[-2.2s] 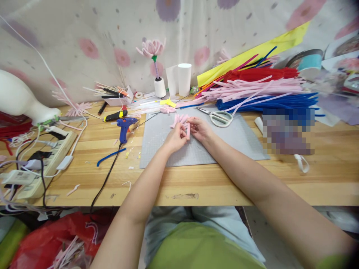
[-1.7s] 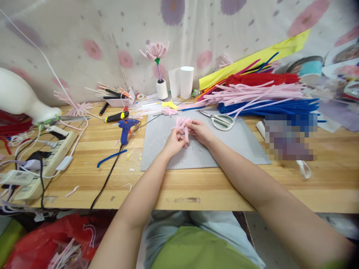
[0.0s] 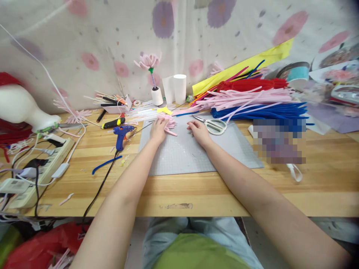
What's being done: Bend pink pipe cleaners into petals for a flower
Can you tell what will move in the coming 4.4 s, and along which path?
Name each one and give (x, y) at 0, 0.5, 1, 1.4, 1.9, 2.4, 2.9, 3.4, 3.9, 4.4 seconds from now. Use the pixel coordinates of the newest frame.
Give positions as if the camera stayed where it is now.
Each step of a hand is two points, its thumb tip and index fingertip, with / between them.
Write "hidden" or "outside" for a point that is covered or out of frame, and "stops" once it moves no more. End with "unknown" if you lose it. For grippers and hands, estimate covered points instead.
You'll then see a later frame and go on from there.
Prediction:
blue hot glue gun: (121, 134) (122, 131) (114, 131) (111, 133) (110, 137) stops
pink pipe cleaner petal piece: hidden (146, 141) (128, 142) (125, 145) (130, 143) (135, 142) (168, 134) (160, 134) (160, 136) (158, 137)
left hand: (163, 130)/(170, 121) (137, 136)/(135, 139) (120, 136)/(114, 133) (116, 142)/(103, 133) (127, 147)/(128, 142) (134, 144)/(132, 146) (168, 137)/(165, 134) (163, 134)/(160, 137) stops
right hand: (188, 123)/(187, 125) (185, 131)/(185, 128) (183, 132)/(183, 131) (183, 133)/(183, 131) (183, 133)/(183, 131) (183, 133)/(183, 132) (183, 132)/(179, 129) (166, 126)/(170, 123) unknown

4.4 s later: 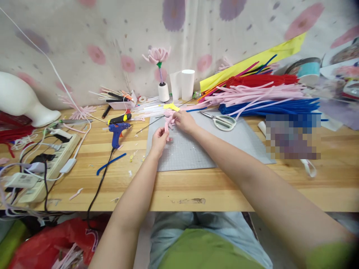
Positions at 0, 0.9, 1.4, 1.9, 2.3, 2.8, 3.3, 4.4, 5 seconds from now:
pink pipe cleaner petal piece: (167, 132) (174, 133) (172, 132) (172, 131) (172, 133) (174, 133) (175, 132) (183, 137) (183, 135)
left hand: (171, 131)/(169, 130) (176, 131)/(173, 129) (174, 133)/(172, 129) (174, 130)/(171, 129) (171, 130)/(168, 129) (172, 131)/(169, 127) (174, 131)/(172, 127) (180, 131)/(182, 137) (184, 132)/(183, 135)
right hand: (175, 120)/(173, 119) (180, 137)/(183, 133) (180, 132)/(184, 130) (181, 131)/(186, 131) (183, 129)/(187, 130) (175, 137)/(181, 134) (178, 135)/(184, 132) (179, 132)/(183, 132) (182, 127)/(185, 128)

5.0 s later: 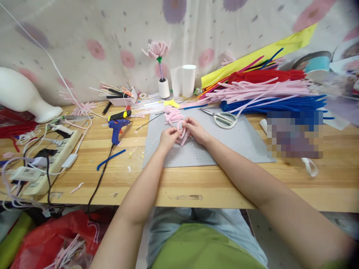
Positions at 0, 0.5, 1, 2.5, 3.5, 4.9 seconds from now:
left hand: (183, 129)/(182, 132) (179, 125)/(179, 128) (176, 126)/(177, 127) (181, 128)/(184, 128) (181, 126)/(181, 126) (178, 124)/(179, 123)
right hand: (181, 124)/(184, 125) (176, 130)/(180, 131) (180, 129)/(183, 130) (183, 121)/(185, 125) (182, 122)/(186, 126) (179, 130)/(181, 132)

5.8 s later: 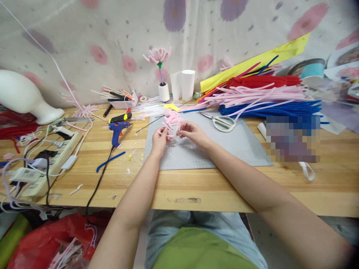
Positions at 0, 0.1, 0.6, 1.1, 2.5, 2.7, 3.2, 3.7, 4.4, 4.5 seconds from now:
pink pipe cleaner petal piece: (172, 131) (172, 131) (172, 133) (173, 132) (167, 134) (166, 134) (172, 126) (173, 137) (180, 136) (180, 136)
left hand: (169, 127)/(168, 130) (170, 127)/(170, 130) (172, 126)/(172, 130) (171, 126)/(169, 128) (157, 128)/(159, 131) (155, 127)/(157, 131) (158, 122)/(164, 126) (173, 130)/(176, 132) (182, 135)/(183, 135) (182, 134)/(183, 135)
right hand: (178, 132)/(181, 130) (176, 132)/(180, 130) (178, 134)/(177, 133) (179, 138)/(175, 132) (177, 136)/(180, 139) (176, 136)/(180, 139) (180, 131)/(182, 134) (179, 127)/(179, 132) stops

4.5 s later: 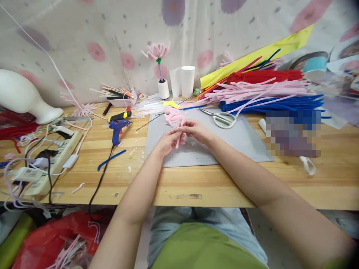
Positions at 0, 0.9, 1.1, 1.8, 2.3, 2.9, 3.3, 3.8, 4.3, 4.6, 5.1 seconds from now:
pink pipe cleaner petal piece: (180, 133) (182, 129) (182, 129) (177, 134) (164, 129) (161, 127) (172, 129) (174, 129) (176, 129) (173, 126) (178, 128)
left hand: (183, 131)/(183, 132) (182, 137)/(183, 135) (183, 138)/(183, 136) (180, 132)/(180, 133) (165, 126)/(164, 128) (162, 125)/(162, 127) (176, 130)/(175, 132) (174, 129)/(173, 131) (175, 130)/(174, 132) (176, 128)/(174, 130) (182, 129)/(181, 129)
right hand: (180, 129)/(180, 129) (179, 127)/(183, 127) (179, 127)/(183, 127) (175, 125)/(180, 126) (169, 111)/(169, 113) (181, 116)/(179, 116) (177, 132)/(178, 128) (179, 129)/(177, 126) (180, 126)/(180, 125) (188, 116)/(190, 117) (179, 124)/(181, 125)

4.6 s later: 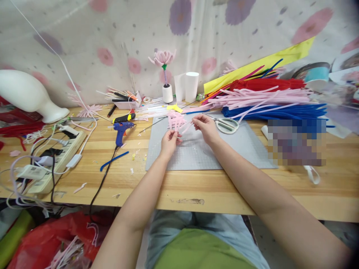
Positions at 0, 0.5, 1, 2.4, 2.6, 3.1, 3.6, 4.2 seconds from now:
pink pipe cleaner petal piece: (176, 130) (181, 132) (184, 130) (186, 133) (184, 134) (184, 134) (185, 133) (187, 131)
left hand: (179, 131)/(178, 134) (185, 133)/(184, 133) (184, 136)/(184, 135) (179, 132)/(180, 136) (184, 131)/(184, 135) (187, 134)/(186, 137) (184, 133)/(183, 137) (188, 133)/(185, 137)
right hand: (191, 121)/(193, 121) (182, 128)/(185, 129) (183, 127)/(185, 123) (186, 127)/(189, 127) (184, 130)/(186, 130) (183, 132)/(183, 132) (184, 127)/(186, 129) (187, 126)/(190, 128)

